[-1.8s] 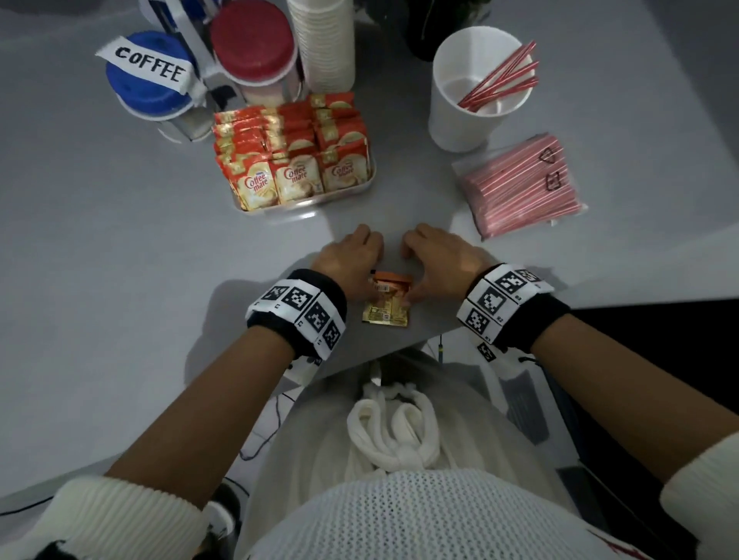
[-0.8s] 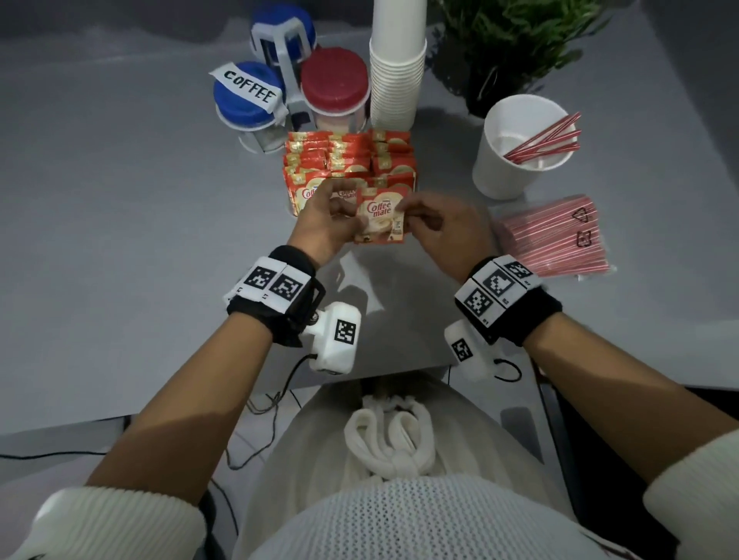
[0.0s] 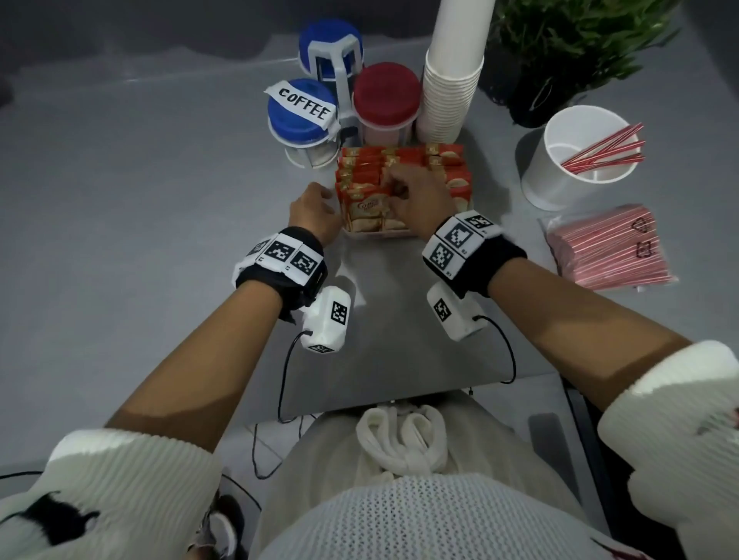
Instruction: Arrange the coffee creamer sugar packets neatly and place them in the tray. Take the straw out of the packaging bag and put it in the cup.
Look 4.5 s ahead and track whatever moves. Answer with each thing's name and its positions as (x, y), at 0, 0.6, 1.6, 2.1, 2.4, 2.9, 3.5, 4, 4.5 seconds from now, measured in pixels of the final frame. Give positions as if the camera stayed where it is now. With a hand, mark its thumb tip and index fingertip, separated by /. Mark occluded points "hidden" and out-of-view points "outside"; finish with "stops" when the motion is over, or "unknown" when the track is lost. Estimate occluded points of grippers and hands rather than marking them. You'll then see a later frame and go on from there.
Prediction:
Coffee mate creamer packet: (393, 208) (375, 215) (403, 212) (403, 212) hidden hidden hidden hidden hidden
clear plastic bag of red straws: (607, 247) (607, 247) (607, 247) (607, 247) (607, 247) (610, 250) (592, 249) (598, 257) (582, 274)
left hand: (338, 215)/(332, 197) (360, 203)/(360, 170) (372, 207)/(379, 169) (376, 214)/(385, 171) (435, 189)/(435, 143) (609, 229)/(607, 214) (587, 298)/(605, 235) (625, 245)/(603, 246) (602, 279)/(600, 233)
right hand: (388, 200)/(383, 191) (373, 206)/(383, 179) (430, 198)/(440, 157) (447, 221)/(450, 178) (501, 210)/(510, 168) (681, 235)/(681, 221) (659, 262)/(652, 252) (690, 235)/(676, 236) (697, 251)/(709, 238)

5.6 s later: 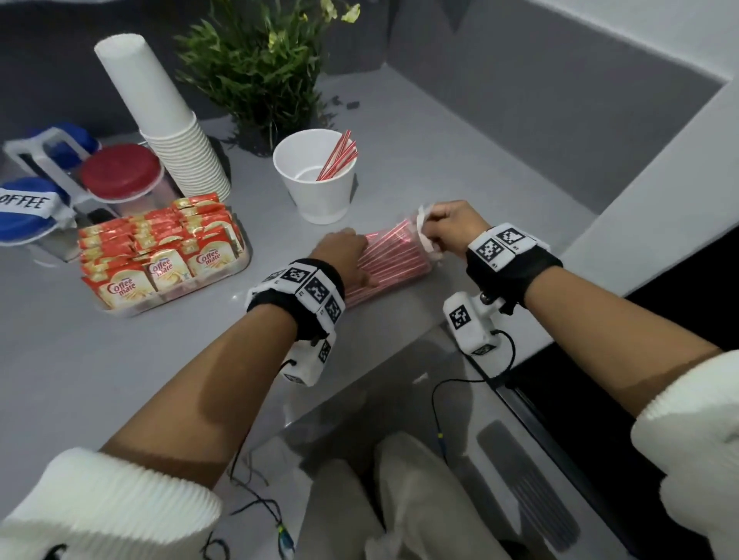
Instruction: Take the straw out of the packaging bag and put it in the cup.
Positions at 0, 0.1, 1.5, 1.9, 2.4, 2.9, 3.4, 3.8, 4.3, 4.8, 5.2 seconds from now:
clear plastic bag of red straws: (388, 261) (388, 258) (386, 292) (383, 289) (386, 293) (386, 294) (376, 288) (377, 286) (372, 297) (365, 296) (358, 297)
bunch of red striped straws: hidden hidden hidden hidden hidden hidden (412, 269) (431, 245) (455, 210) (399, 256) (396, 178)
left hand: (377, 280)/(360, 252) (378, 280)/(360, 252) (377, 308)/(354, 291) (380, 310)/(350, 289) (378, 312)/(349, 295) (393, 304)/(372, 286) (374, 284)/(359, 277) (373, 284)/(365, 273) (383, 325)/(370, 289) (377, 323)/(348, 283) (331, 241)/(309, 209)
right hand: (425, 236)/(420, 232) (421, 235)/(416, 231) (403, 296)/(400, 293) (418, 282)/(412, 283) (413, 290)/(406, 288) (413, 277)/(417, 281) (398, 250)/(388, 267) (385, 241)/(388, 255) (428, 174)/(423, 208) (361, 230)/(373, 253) (360, 133)/(372, 180)

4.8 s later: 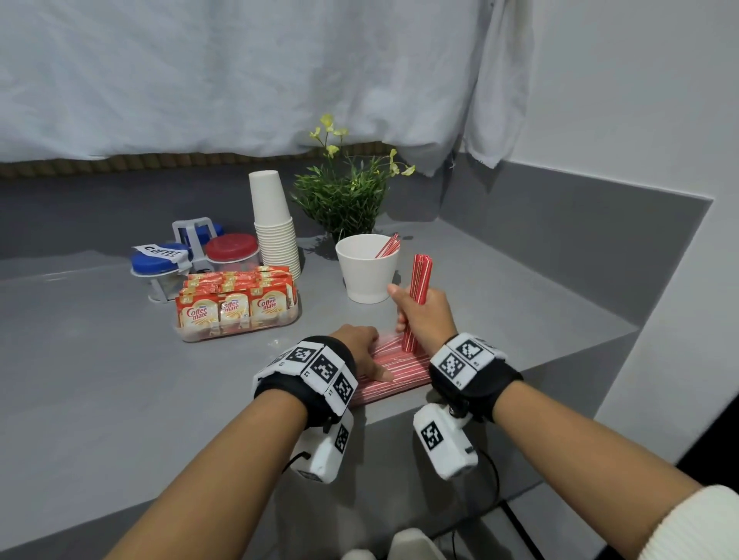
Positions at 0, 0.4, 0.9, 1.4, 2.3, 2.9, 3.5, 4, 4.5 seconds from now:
bunch of red striped straws: (417, 300) (417, 233) (376, 201) (349, 245) stops
left hand: (394, 376)/(374, 343) (364, 293)/(352, 273) (344, 241)/(340, 238) (336, 247)/(343, 242) (338, 225)/(345, 221) (336, 239)/(340, 234) (354, 254)/(356, 249) (388, 375)/(371, 345) (381, 370)/(366, 346)
right hand: (390, 284)/(396, 303) (395, 210)/(400, 240) (365, 195)/(362, 215) (343, 245)/(357, 248) (345, 259)/(345, 256) (353, 256)/(348, 255) (417, 247)/(410, 250) (441, 335)/(434, 343) (417, 346)/(406, 342)

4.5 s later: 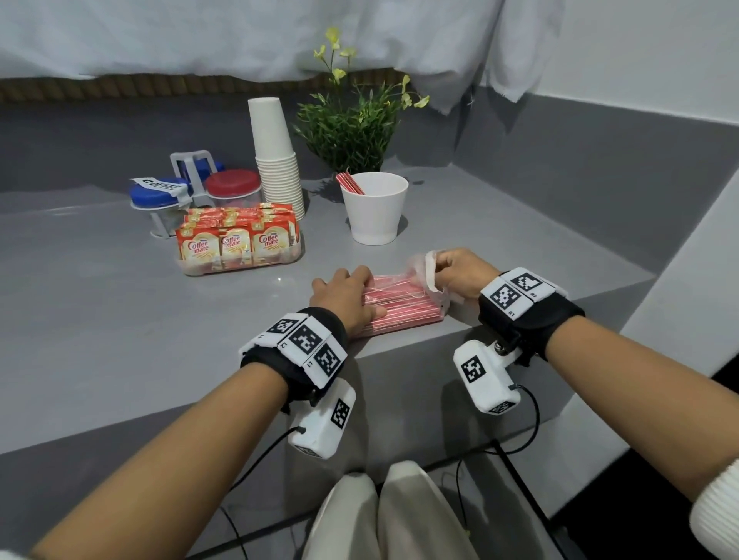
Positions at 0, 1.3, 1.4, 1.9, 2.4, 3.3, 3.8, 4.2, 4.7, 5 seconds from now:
bunch of red striped straws: hidden (422, 257) (428, 253) (432, 234) (456, 212) (421, 218) (418, 84) (373, 157) (359, 178) (354, 182)
left hand: (383, 306)/(369, 283) (400, 279)/(387, 272) (400, 277)/(385, 274) (393, 273)/(388, 282) (391, 306)/(382, 286) (382, 292)/(363, 270) (354, 148)/(350, 152) (351, 186)/(340, 177) (325, 171)/(340, 167) (340, 169)/(348, 168)
right hand: (421, 285)/(410, 280) (438, 229)/(445, 237) (425, 230)/(426, 247) (425, 203)/(432, 219) (445, 178)/(439, 212) (392, 203)/(399, 224) (393, 60)/(393, 108) (353, 151)/(358, 173) (351, 194)/(358, 188) (356, 195)/(358, 180)

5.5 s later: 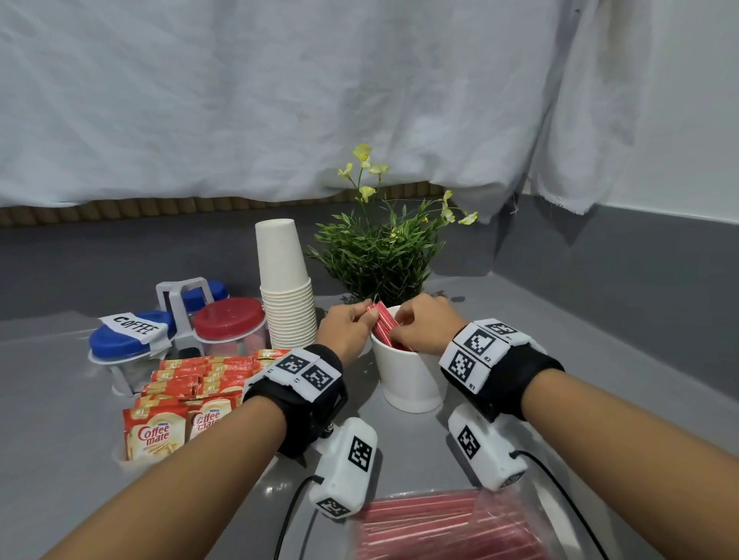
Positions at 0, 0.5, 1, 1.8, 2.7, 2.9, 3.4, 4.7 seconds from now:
clear plastic bag of red straws: (446, 528) (446, 528) (446, 528) (446, 528) (459, 506) (457, 503) (458, 505) (473, 514)
left hand: (377, 305)/(375, 301) (366, 298)/(370, 281) (369, 310)/(370, 286) (429, 355)/(411, 335) outside/(431, 512) outside/(439, 509) outside/(418, 516) (482, 549)/(446, 515)
right hand: (394, 328)/(396, 328) (387, 330)/(390, 321) (395, 327)/(380, 314) (490, 332)/(486, 346) (544, 545)/(516, 543) (535, 549)/(508, 544) (534, 513)/(521, 521) (553, 496)/(571, 517)

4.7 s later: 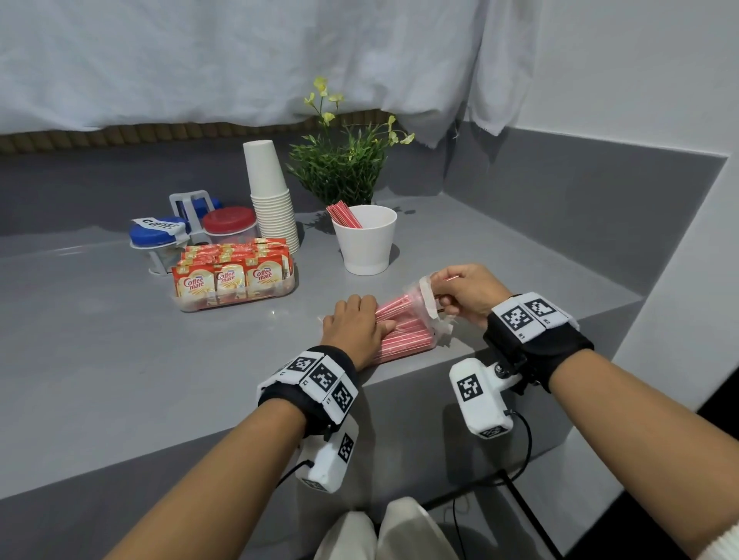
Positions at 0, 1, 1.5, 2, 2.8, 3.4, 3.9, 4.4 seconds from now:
bunch of red striped straws: (404, 304) (420, 282) (432, 258) (417, 265) (375, 159) (356, 197) (348, 217) (349, 219)
left hand: (390, 315)/(375, 309) (383, 312)/(375, 307) (386, 321)/(384, 309) (389, 335)/(380, 307) (326, 200)/(323, 197) (339, 216)/(333, 211) (322, 179)/(335, 189) (334, 203)/(337, 199)
right hand: (429, 290)/(432, 290) (400, 277)/(409, 293) (418, 233)/(412, 261) (391, 259)/(400, 280) (358, 137)/(356, 175) (341, 200)/(345, 215) (340, 202)/(347, 203) (341, 215)/(342, 214)

